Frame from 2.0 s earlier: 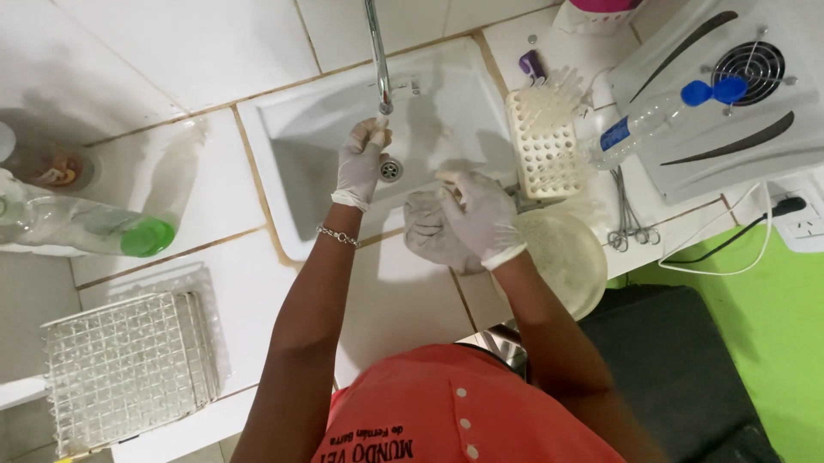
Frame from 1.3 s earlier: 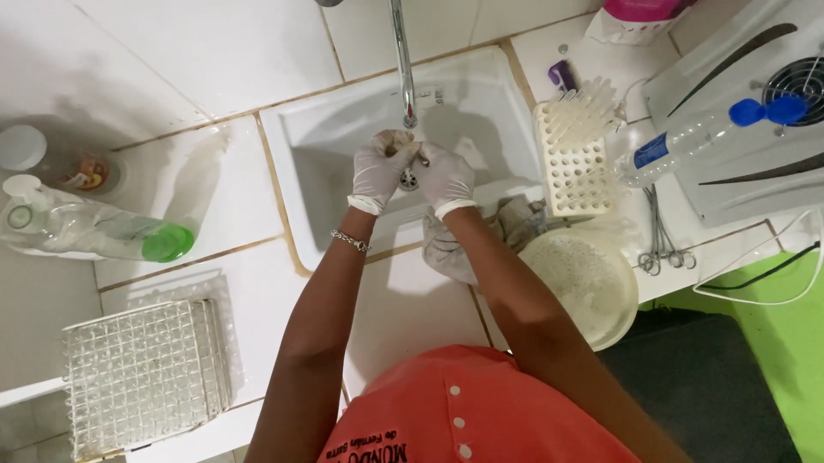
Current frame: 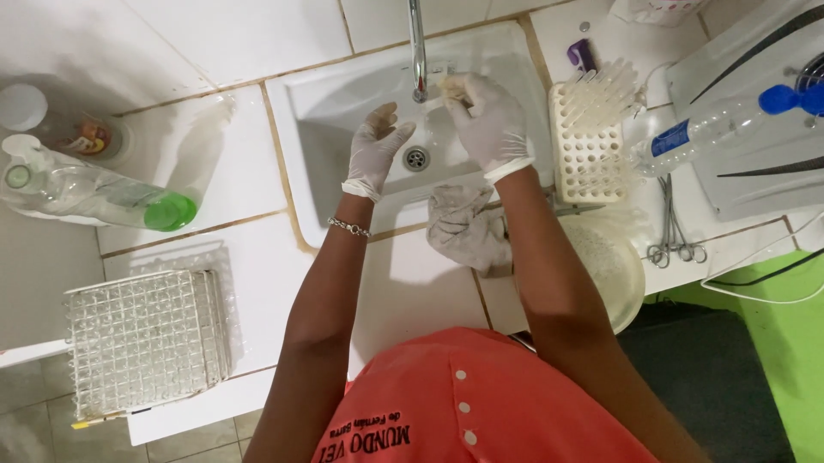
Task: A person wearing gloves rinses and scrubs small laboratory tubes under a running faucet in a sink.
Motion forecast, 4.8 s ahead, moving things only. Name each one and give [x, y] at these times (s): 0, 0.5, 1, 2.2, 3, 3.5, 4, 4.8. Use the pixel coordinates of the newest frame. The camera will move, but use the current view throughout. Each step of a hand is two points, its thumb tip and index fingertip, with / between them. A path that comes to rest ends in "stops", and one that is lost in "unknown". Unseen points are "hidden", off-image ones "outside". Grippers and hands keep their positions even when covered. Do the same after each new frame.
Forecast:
small clear test tube: [435, 103] [440, 106] [436, 114] [460, 131] [638, 102] [627, 109] hidden hidden
left hand: [411, 125]/[398, 106] [416, 131]/[406, 111] [423, 112]/[423, 98] [408, 144]/[395, 121] [407, 144]/[400, 130] [404, 144]/[397, 131] [392, 143]/[380, 128] [228, 153]/[220, 135]
right hand: [448, 97]/[443, 87] [457, 92]/[441, 80] [458, 134]/[447, 116] [463, 127]/[460, 136] [644, 110]/[631, 115] [638, 112]/[630, 110] [632, 121]/[642, 97] [497, 130]/[509, 115]

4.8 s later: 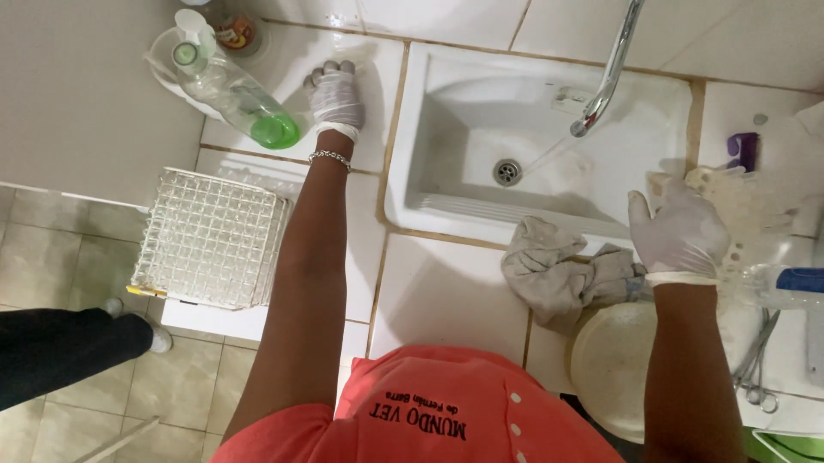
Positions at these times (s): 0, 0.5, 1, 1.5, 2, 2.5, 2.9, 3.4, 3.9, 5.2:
small clear test tube: hidden [476, 118] [557, 153] [566, 144] [548, 141] [562, 148] [593, 145] [561, 146] [550, 150] [596, 146]
left hand: [346, 95]/[347, 75] [479, 118]/[481, 114] [547, 151]/[557, 150] [559, 151]/[557, 143] [565, 144]/[569, 135] [533, 163]/[530, 148] [538, 161]/[536, 147] [560, 149]/[567, 138] [561, 151]/[564, 135] [551, 162]/[551, 149]
right hand: [638, 192]/[653, 180] [589, 170]/[592, 161] [561, 147]/[565, 136] [594, 148]/[594, 142] [561, 155]/[556, 156] [592, 144]/[586, 137] [625, 146]/[624, 111] [569, 155]/[566, 149] [558, 155]/[553, 149] [623, 148]/[632, 117]

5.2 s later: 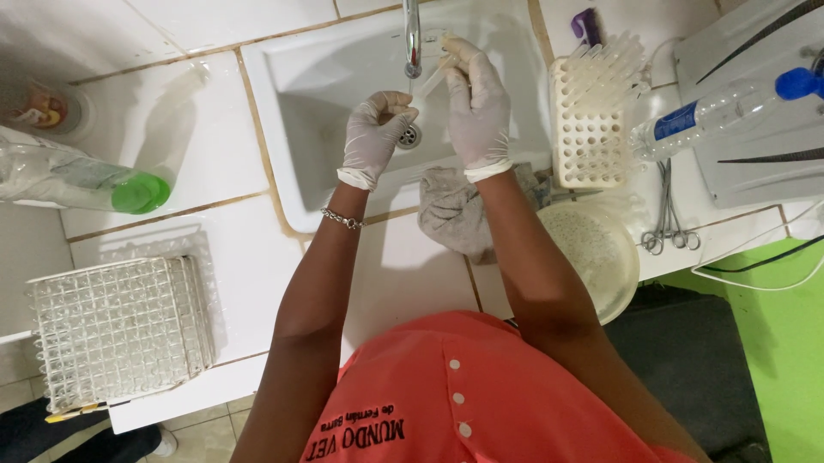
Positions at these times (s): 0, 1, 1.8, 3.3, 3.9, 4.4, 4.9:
small clear test tube: [430, 82] [404, 100] [458, 99] [638, 92] hidden hidden hidden
left hand: [414, 113]/[410, 101] [409, 115]/[404, 99] [427, 135]/[427, 112] [413, 137]/[417, 125] [367, 148]/[367, 136] [213, 135]/[209, 116] [195, 122]/[189, 104]
right hand: [455, 74]/[446, 41] [412, 86]/[408, 77] [471, 99]/[470, 96] [651, 100]/[646, 99] [546, 98]/[556, 83] [411, 110]/[406, 112] [404, 106]/[404, 116]

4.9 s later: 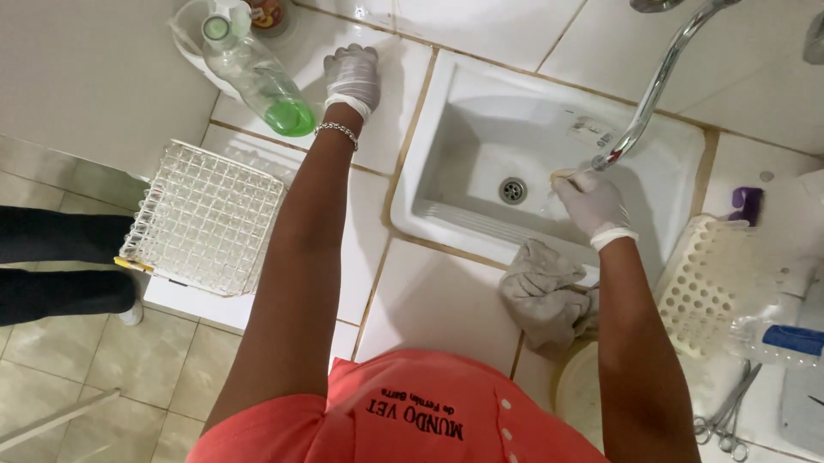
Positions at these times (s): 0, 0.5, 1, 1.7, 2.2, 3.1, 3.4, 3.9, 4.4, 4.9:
small clear test tube: hidden [536, 169] [563, 183] [570, 175] [576, 169] [570, 178] [566, 174] stops
left hand: [360, 82]/[364, 65] [528, 175]/[537, 169] [546, 182]/[552, 181] [569, 175]/[581, 157] [563, 165]/[572, 152] [570, 177]/[582, 165] [554, 174]/[579, 162] [538, 188]/[540, 177] [508, 194]/[507, 183] [512, 199]/[512, 192]
right hand: [559, 180]/[550, 186] [554, 173]/[553, 159] [582, 166]/[583, 158] [553, 194]/[554, 189] [589, 178]/[599, 164] [563, 187]/[563, 176] [556, 185]/[557, 169] [588, 174]/[595, 161] [584, 169]/[589, 156] [585, 172]/[588, 160]

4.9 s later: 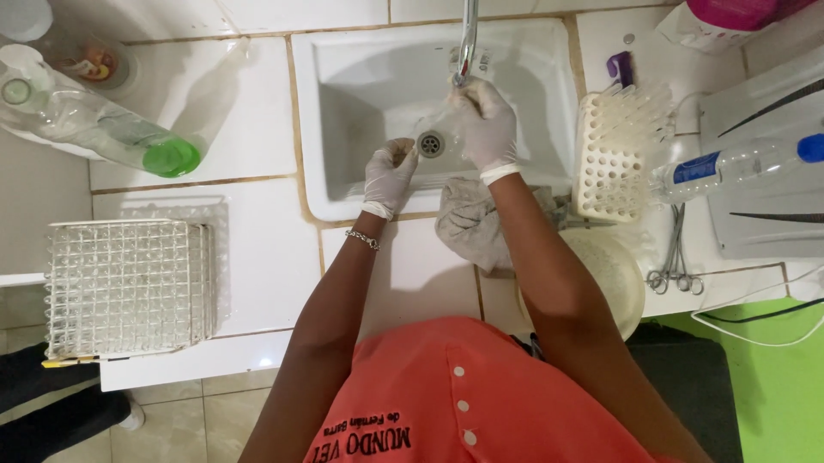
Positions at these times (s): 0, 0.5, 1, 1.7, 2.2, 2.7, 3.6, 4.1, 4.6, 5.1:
small clear test tube: [443, 111] [454, 110] [437, 121] [448, 124] [536, 155] [624, 133] hidden hidden hidden hidden
left hand: [416, 150]/[414, 144] [421, 150]/[418, 144] [422, 150]/[418, 142] [427, 152]/[425, 146] [426, 155]/[426, 149] [425, 156]/[426, 150] [424, 159]/[425, 154] [303, 78]/[295, 60] [221, 80]/[219, 67] [398, 110]/[400, 96]
right hand: [459, 97]/[456, 85] [465, 115]/[456, 115] [446, 110]/[449, 107] [445, 136]/[446, 128] [538, 140]/[546, 146] [623, 136]/[618, 136] [616, 152]/[618, 150] [604, 148]/[616, 133] [540, 125]/[557, 125] [447, 109]/[448, 96]

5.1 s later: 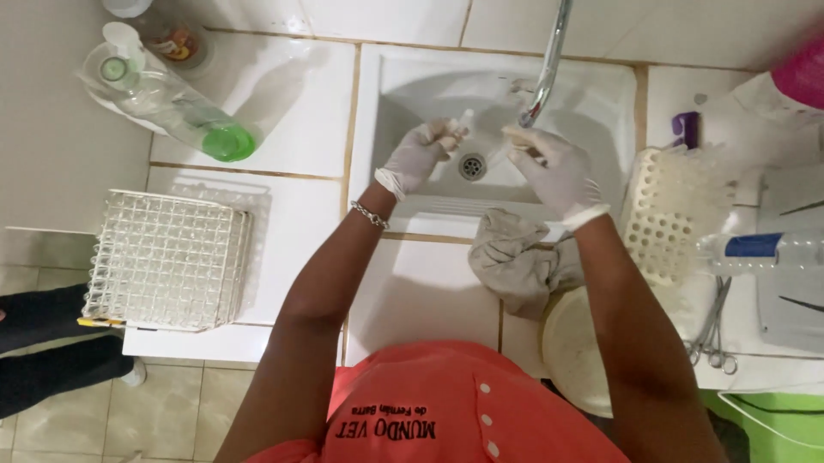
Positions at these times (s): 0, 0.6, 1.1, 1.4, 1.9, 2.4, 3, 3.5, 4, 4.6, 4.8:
small clear test tube: [463, 122] [505, 146] [502, 137] [505, 137] [508, 146] [532, 133] [536, 132] [537, 140] [543, 150] stops
thin clear small tube: hidden hidden hidden hidden hidden hidden [491, 133] [483, 138] [504, 141] [504, 143] [504, 151]
left hand: [454, 138]/[459, 124] [495, 158]/[504, 150] [512, 141]/[513, 130] [507, 138]/[505, 126] [473, 136]/[480, 126] [512, 150]/[518, 138] [500, 144]/[499, 124] [483, 135]/[489, 129] [489, 138]/[488, 132] [498, 146]/[491, 132] [502, 147]/[503, 130]
right hand: [508, 151]/[511, 136] [508, 140]/[509, 128] [521, 144]/[518, 146] [502, 146]/[496, 147] [506, 148]/[500, 145] [560, 127]/[571, 101] [563, 135]/[565, 108] [558, 146]/[566, 135] [555, 151]/[557, 147] [559, 150]/[559, 142] [566, 145]/[577, 131]

